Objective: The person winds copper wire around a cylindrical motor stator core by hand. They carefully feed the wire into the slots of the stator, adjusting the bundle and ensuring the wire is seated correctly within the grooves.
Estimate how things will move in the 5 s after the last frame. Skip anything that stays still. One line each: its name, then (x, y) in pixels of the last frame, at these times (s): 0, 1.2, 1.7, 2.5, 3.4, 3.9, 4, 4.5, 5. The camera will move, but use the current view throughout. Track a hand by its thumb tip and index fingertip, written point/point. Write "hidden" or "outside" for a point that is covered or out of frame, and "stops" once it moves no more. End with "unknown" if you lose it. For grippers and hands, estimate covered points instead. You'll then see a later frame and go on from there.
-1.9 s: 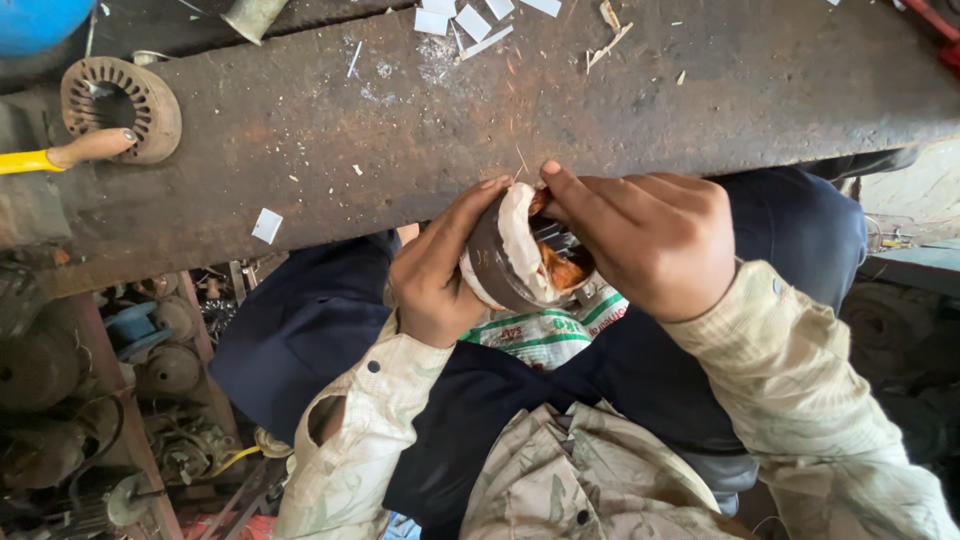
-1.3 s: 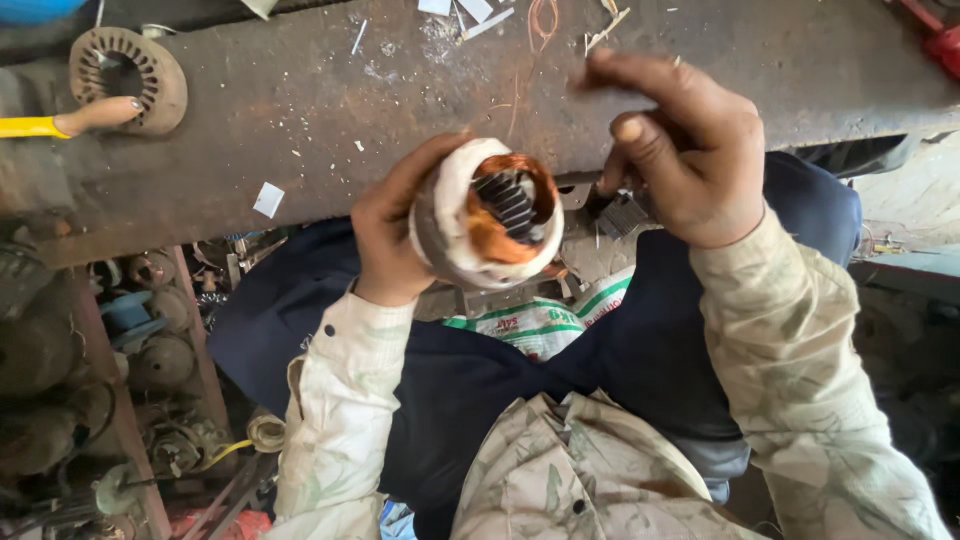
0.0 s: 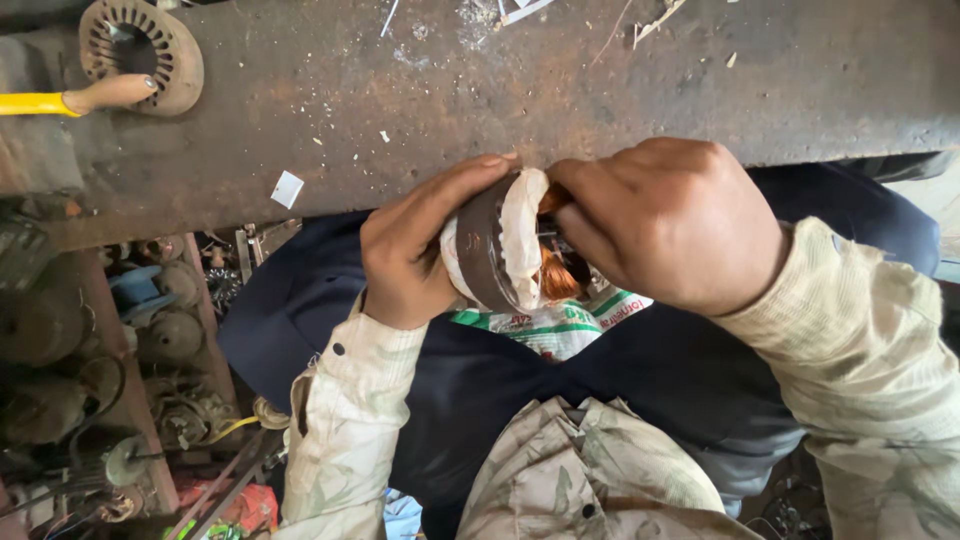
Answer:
motor stator with copper windings and white insulation: (513, 245) (498, 288) (508, 247) (545, 211) (725, 78) (744, 91) (812, 66) (740, 90) (673, 112)
looped bundle of copper wire: hidden hidden hidden hidden (484, 133) (588, 192) (604, 175) (766, 119) (510, 167)
left hand: (499, 214)/(492, 163) (500, 251)/(508, 201) (514, 235)/(499, 160) (519, 199)/(533, 140) (652, 221)/(635, 155) (561, 252)/(558, 231) (555, 229)/(557, 209) (636, 160)/(660, 123) (536, 205)/(537, 169)
right hand: (561, 217)/(562, 175) (607, 208)/(595, 188) (746, 94)/(759, 52) (600, 186)/(587, 158) (850, 33)/(829, 22) (869, 42)/(860, 35) (876, 37)/(870, 24) (909, 38)/(911, 11) (740, 70)/(754, 18)

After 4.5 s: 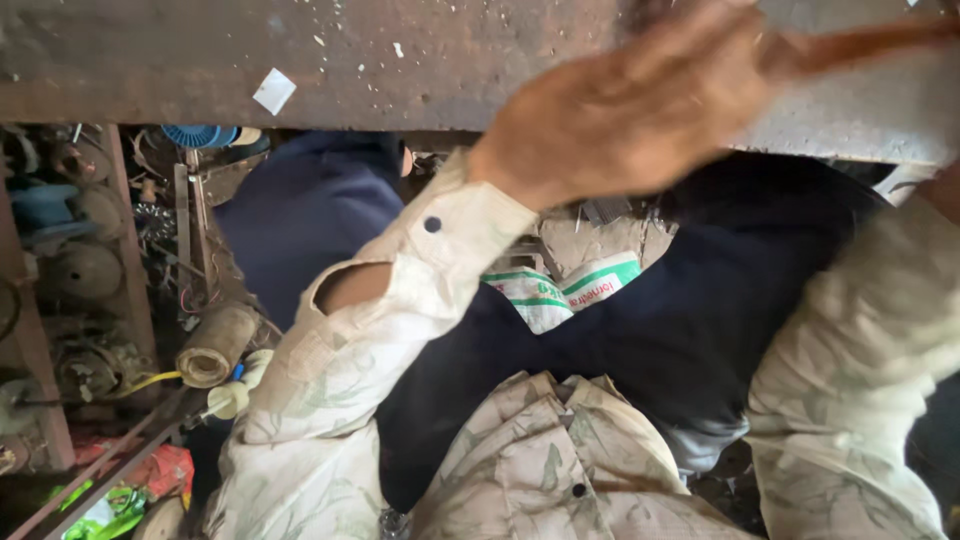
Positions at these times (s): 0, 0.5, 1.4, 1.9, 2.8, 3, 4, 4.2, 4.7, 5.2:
motor stator with copper windings and white insulation: (771, 50) (707, 63) (710, 71) (709, 62) (677, 40) (677, 56) (679, 58) (679, 63) stops
looped bundle of copper wire: (825, 52) (538, 97) (592, 117) (584, 63) (575, 15) (583, 4) (609, 17) (618, 31) (607, 12) (604, 8)
left hand: (678, 96)/(718, 49) (558, 143)/(566, 101) (586, 160)/(572, 31) (570, 55)/outside (595, 53)/outside (586, 70)/outside (590, 55)/outside (589, 19)/outside (602, 100)/(615, 57) (591, 117)/(618, 74)
right hand: (936, 12)/outside (783, 22)/outside (790, 37)/outside (776, 32)/outside (755, 91)/(704, 66) (732, 116)/(713, 119) (696, 140)/(659, 113) (692, 141)/(665, 120) (690, 145)/(669, 135) (687, 149)/(670, 145)

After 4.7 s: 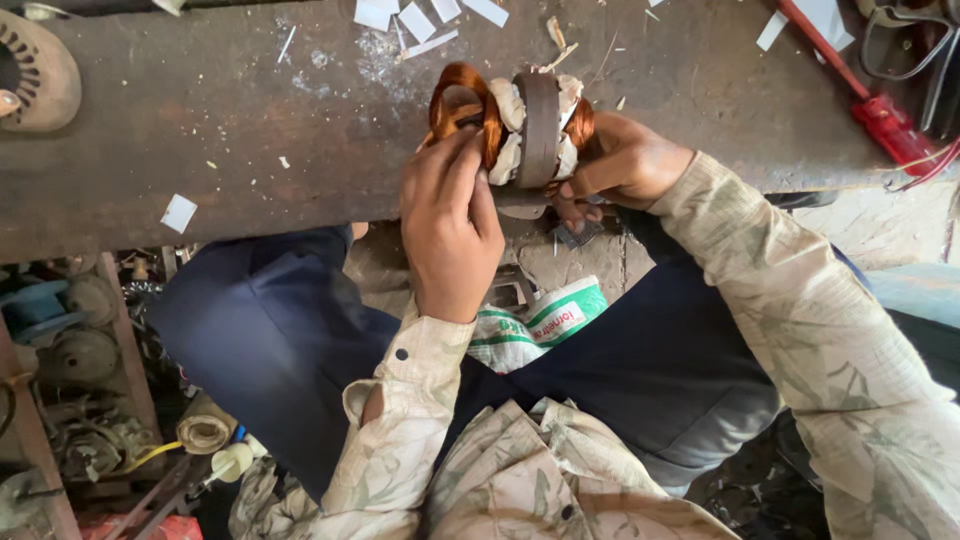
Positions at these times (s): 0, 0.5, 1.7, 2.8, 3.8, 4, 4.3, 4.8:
looped bundle of copper wire: (459, 105) (459, 101) (435, 140) (454, 104) stops
left hand: (478, 172)/(476, 138) (477, 186)/(486, 149) (487, 199)/(467, 164) (465, 157)/(466, 115) (466, 166)/(467, 112) (464, 161)/(460, 96) (460, 166)/(464, 106) (465, 166)/(447, 143)
right hand: (572, 190)/(552, 185) (571, 194)/(556, 193) (573, 191)/(541, 175) (573, 193)/(548, 182) (562, 201)/(547, 201) (557, 204)/(548, 209) (562, 215)/(535, 215) (558, 213)/(519, 191)

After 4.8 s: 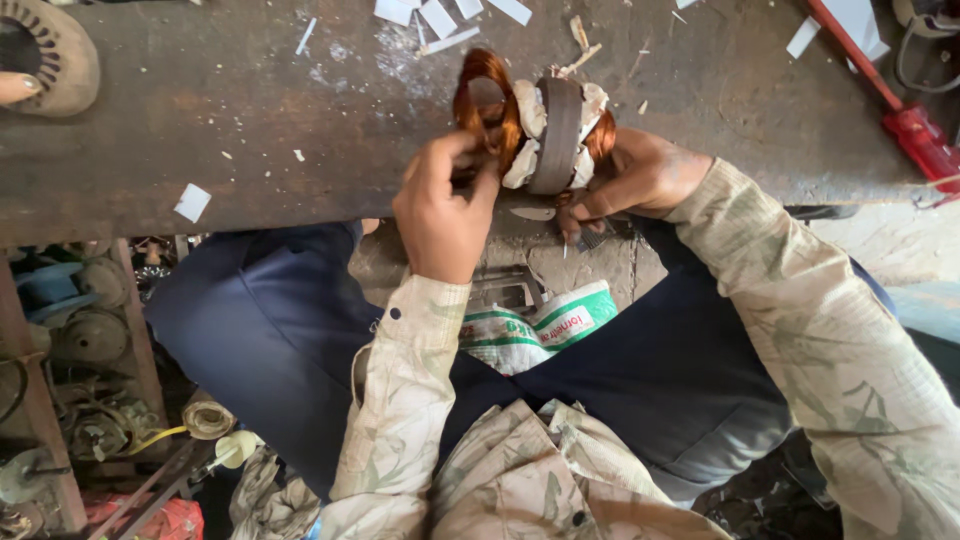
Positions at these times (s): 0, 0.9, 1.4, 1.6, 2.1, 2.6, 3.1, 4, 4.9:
motor stator with copper windings and white insulation: (555, 135) (554, 131) (539, 118) (538, 116) (531, 114) (526, 105) (508, 93) (444, 70) (464, 71)
looped bundle of copper wire: (482, 96) (479, 103) hidden hidden hidden hidden (574, 127) (544, 124) (513, 113)
left hand: (491, 161)/(473, 137) (488, 116)/(473, 48) (487, 118)/(483, 76) (481, 110)/(483, 66) (469, 98)/(472, 78) (461, 94)/(468, 69) (458, 60)/(455, 46) (414, 35)/(433, 20) (439, 35)/(440, 28)
right hand: (582, 212)/(544, 188) (580, 202)/(551, 188) (652, 188)/(595, 129) (657, 163)/(610, 123) (606, 114)/(596, 80) (617, 103)/(613, 65) (596, 98)/(607, 75) (577, 156)/(561, 117) unknown

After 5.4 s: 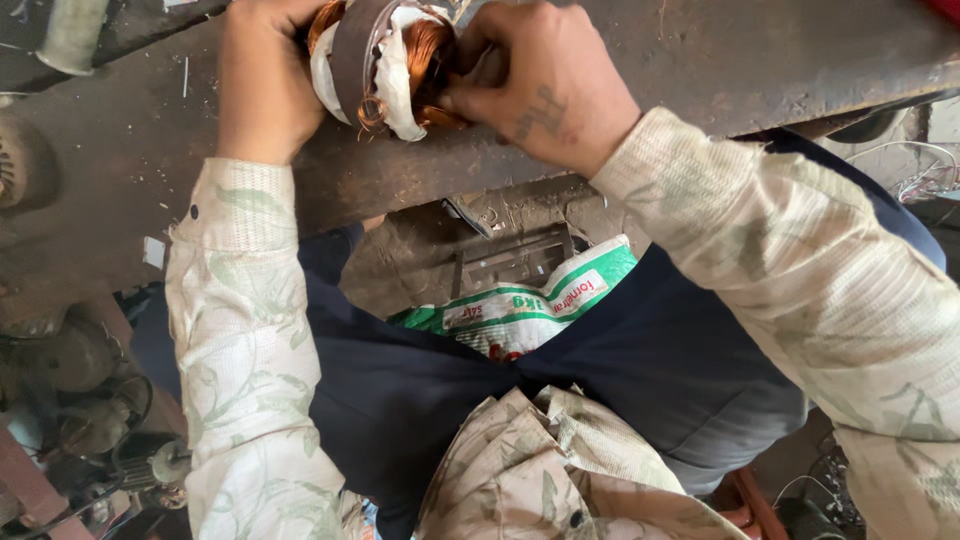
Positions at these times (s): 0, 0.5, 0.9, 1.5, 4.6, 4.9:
motor stator with copper windings and white insulation: (379, 63) (380, 64) (385, 66) (387, 75) (400, 75) (391, 79)
left hand: (347, 45)/(352, 4) (347, 43)/(352, 16) (351, 47)/(348, 28) (347, 48)/(352, 31) (320, 58)/(321, 48) (318, 56)/(319, 45)
right hand: (457, 92)/(470, 59) (463, 93)/(459, 53) (485, 95)/(474, 76) (522, 120)/(476, 101) (492, 117)/(477, 77) (468, 106)/(463, 77)

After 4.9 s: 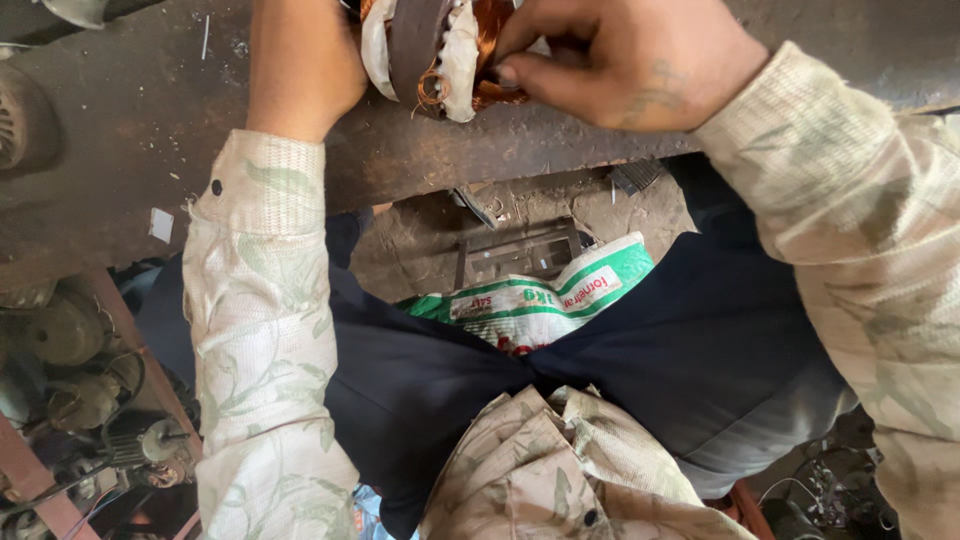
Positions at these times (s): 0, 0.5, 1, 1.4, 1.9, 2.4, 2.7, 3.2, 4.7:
motor stator with copper windings and white insulation: (430, 50) (429, 48) (420, 44) (409, 34) (421, 31) (425, 24) (423, 12) (434, 17) (480, 46)
looped bundle of copper wire: (498, 84) (509, 76) (506, 70) (476, 73) (491, 68) (500, 54) hidden hidden hidden
left hand: (351, 22)/(353, 11) (343, 23)/(345, 12) (365, 8)/outside (382, 12)/outside (366, 19)/outside (379, 23)/(376, 20) (375, 10)/outside (383, 7)/outside (426, 67)/(424, 35)

